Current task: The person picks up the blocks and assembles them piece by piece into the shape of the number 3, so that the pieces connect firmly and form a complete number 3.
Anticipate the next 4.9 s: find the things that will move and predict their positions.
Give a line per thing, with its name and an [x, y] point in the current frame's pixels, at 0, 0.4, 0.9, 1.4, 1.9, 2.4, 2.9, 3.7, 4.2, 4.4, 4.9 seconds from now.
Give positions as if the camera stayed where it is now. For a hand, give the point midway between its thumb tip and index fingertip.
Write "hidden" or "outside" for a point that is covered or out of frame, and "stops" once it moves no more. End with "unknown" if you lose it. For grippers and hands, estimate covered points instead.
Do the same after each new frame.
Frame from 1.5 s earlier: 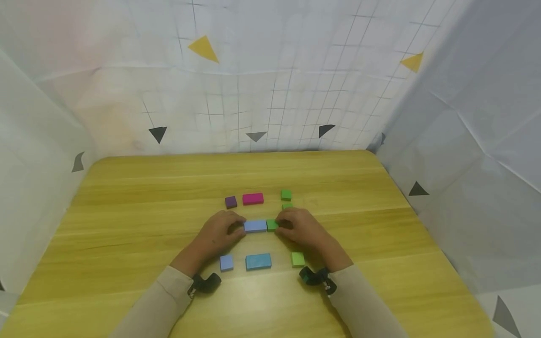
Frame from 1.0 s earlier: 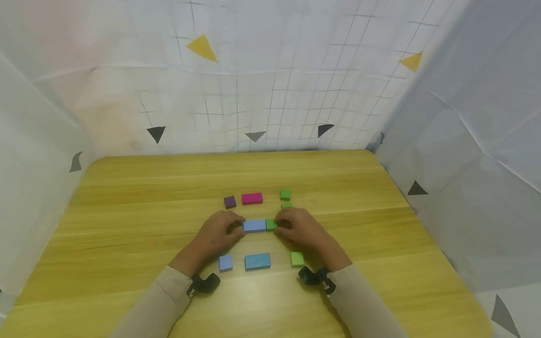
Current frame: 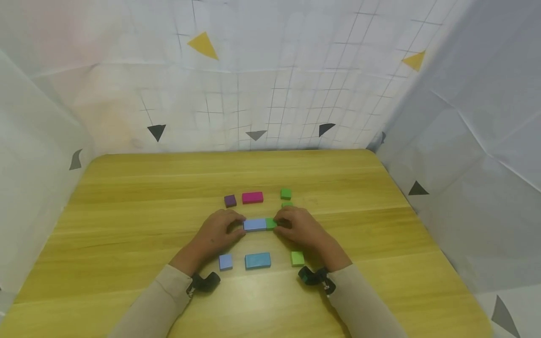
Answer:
right hand: [280, 227] [280, 227] [284, 219] [290, 213] [293, 208] [293, 209] [294, 209] [295, 211] [292, 212] stops

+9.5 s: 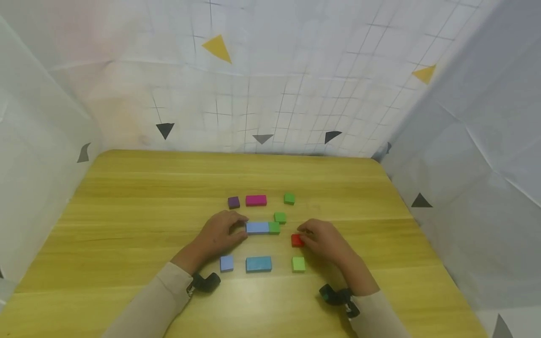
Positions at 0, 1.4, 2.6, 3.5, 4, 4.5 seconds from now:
red square block: [298, 240] [294, 240] [289, 239] [285, 239] stops
right hand: [305, 235] [304, 242] [298, 241] [295, 241] stops

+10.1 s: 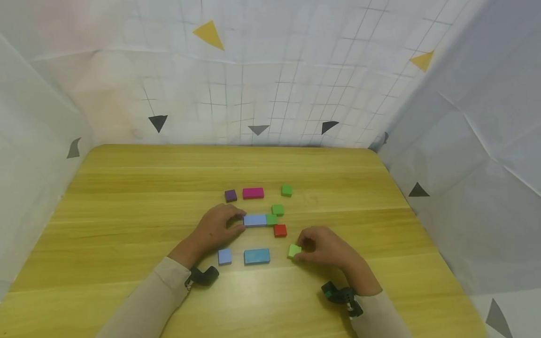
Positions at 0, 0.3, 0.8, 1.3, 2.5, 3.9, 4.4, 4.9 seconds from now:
lime green square block: [295, 252] [293, 250] [290, 248] [289, 247] [281, 244] stops
right hand: [302, 254] [300, 253] [299, 250] [298, 250] [290, 247] stops

